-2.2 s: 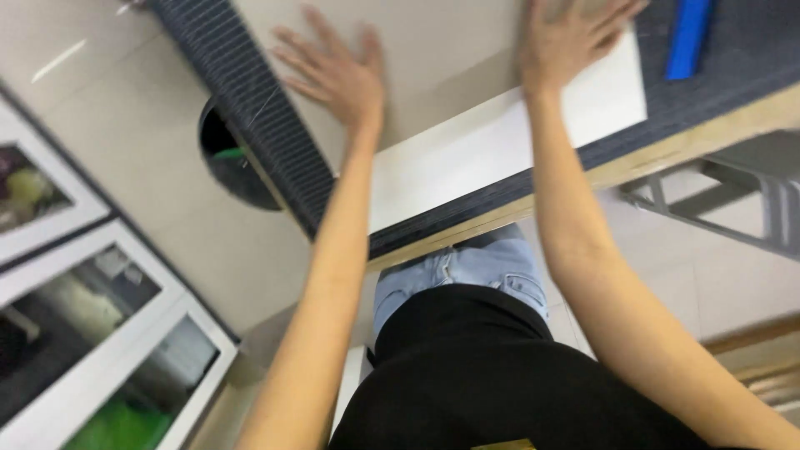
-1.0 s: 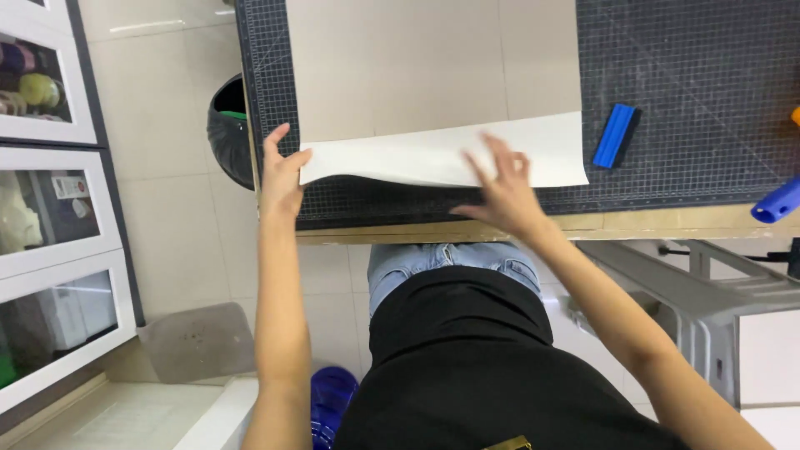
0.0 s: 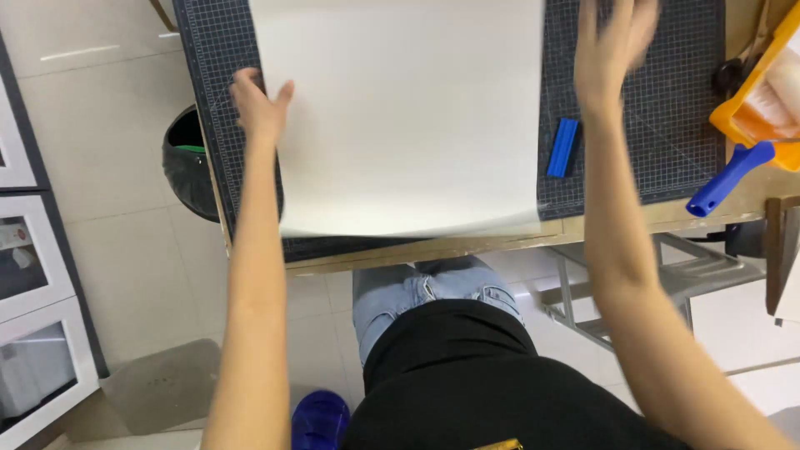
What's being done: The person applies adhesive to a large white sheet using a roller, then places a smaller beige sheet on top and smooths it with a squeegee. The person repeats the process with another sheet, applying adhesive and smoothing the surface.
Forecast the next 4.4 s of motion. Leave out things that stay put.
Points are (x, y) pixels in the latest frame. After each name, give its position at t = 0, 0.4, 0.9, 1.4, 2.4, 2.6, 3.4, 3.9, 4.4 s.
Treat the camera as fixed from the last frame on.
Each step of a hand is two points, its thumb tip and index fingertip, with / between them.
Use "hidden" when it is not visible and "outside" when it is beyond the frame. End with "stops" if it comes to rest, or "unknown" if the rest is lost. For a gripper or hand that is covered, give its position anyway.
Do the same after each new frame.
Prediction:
blue squeegee: (564, 148) (568, 134) (322, 2) (343, 3) (382, 4) (298, 34) (426, 119) (479, 143) (522, 149)
left hand: (286, 79)/(257, 71) (382, 196)/(382, 160) (367, 227)/(373, 194) (362, 224)/(363, 190) (296, 83)/(266, 54) (274, 83)/(247, 53) (293, 86)/(289, 52) (320, 105)/(325, 76) (315, 98)/(320, 69)

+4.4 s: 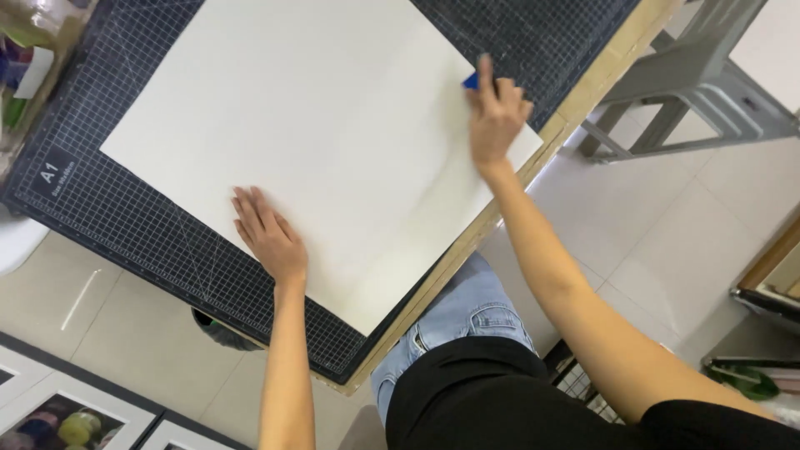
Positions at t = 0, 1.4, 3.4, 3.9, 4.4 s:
blue squeegee: (474, 81) (187, 137) hidden hidden hidden
left hand: (270, 211)/(250, 186) (241, 157)/(197, 173) (395, 285)/(381, 255) stops
right hand: (467, 85)/(483, 61) (196, 148)/(167, 133) unknown

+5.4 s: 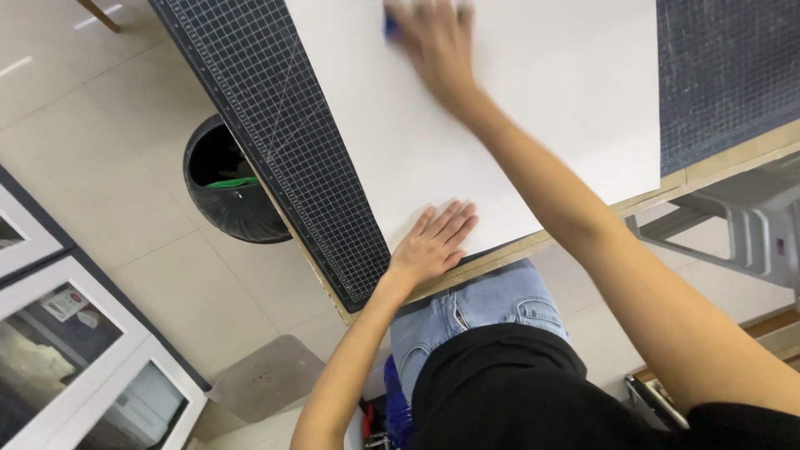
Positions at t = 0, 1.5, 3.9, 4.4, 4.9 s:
large white sheet backed with beige board: (494, 75) (494, 75) (428, 42) (469, 122) (469, 122)
left hand: (467, 253)/(478, 219) (435, 128)/(404, 97) (438, 121)/(399, 93) (429, 134)/(394, 102) (429, 136)/(398, 87)

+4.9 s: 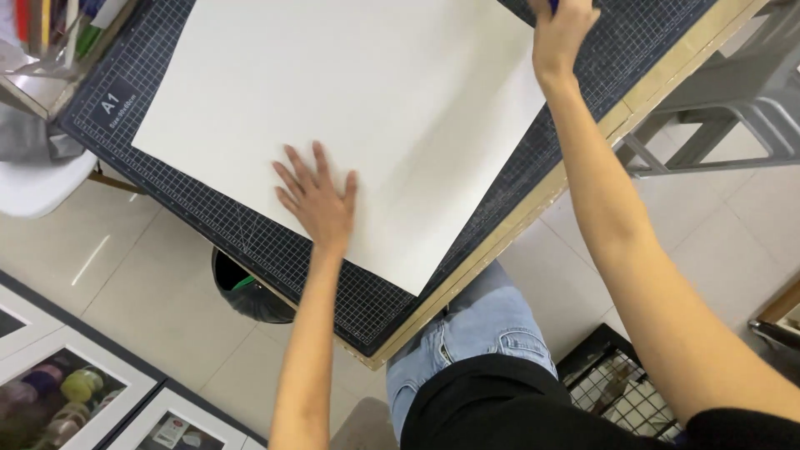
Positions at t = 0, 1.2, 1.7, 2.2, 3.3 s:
large white sheet backed with beige board: (350, 87) (350, 87) (350, 87) (350, 87) (378, 128)
blue squeegee: hidden (440, 137) (359, 246) (330, 263) (454, 91)

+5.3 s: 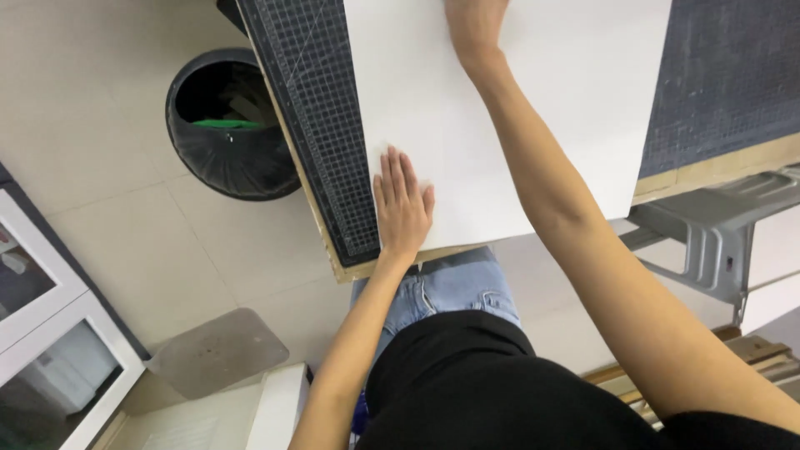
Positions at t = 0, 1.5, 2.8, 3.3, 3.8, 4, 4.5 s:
blue squeegee: hidden hidden (564, 102) (598, 131) (600, 156) (601, 169) (577, 132)
left hand: (430, 189)/(407, 157) (459, 229)/(477, 203) (483, 96)/(483, 49) (490, 96)/(489, 49) (562, 57)/(597, 36) (655, 101)/(664, 88) (653, 112)/(661, 98)

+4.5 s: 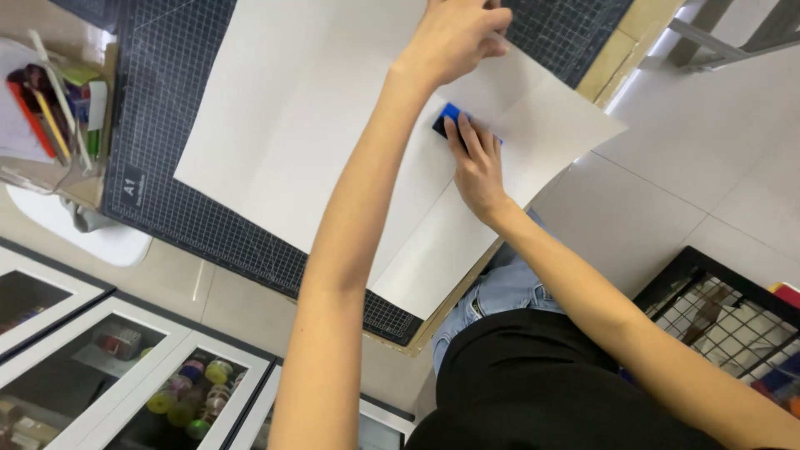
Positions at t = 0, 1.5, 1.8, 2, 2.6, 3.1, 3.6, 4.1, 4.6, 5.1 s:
large white sheet backed with beige board: (381, 138) (373, 130) (373, 130) (373, 130) (373, 130) (373, 130) (373, 130) (383, 114) (362, 136) outside
blue squeegee: (455, 124) hidden (288, 177) (322, 147) (440, 40) (507, 26) (355, 112) (219, 188) outside outside
left hand: (500, 42)/(484, 36) (278, 213)/(249, 197) (263, 218)/(239, 201) (263, 221)/(241, 203) (285, 202)/(248, 193) (292, 196)/(253, 190) (342, 262)/(312, 264) (395, 258)/(336, 274) (356, 240)/(335, 247) (267, 178)/(193, 96)
right hand: (472, 139)/(450, 120) outside (305, 161)/(287, 156) outside (450, 69)/(448, 50) (502, 51)/(503, 38) unknown

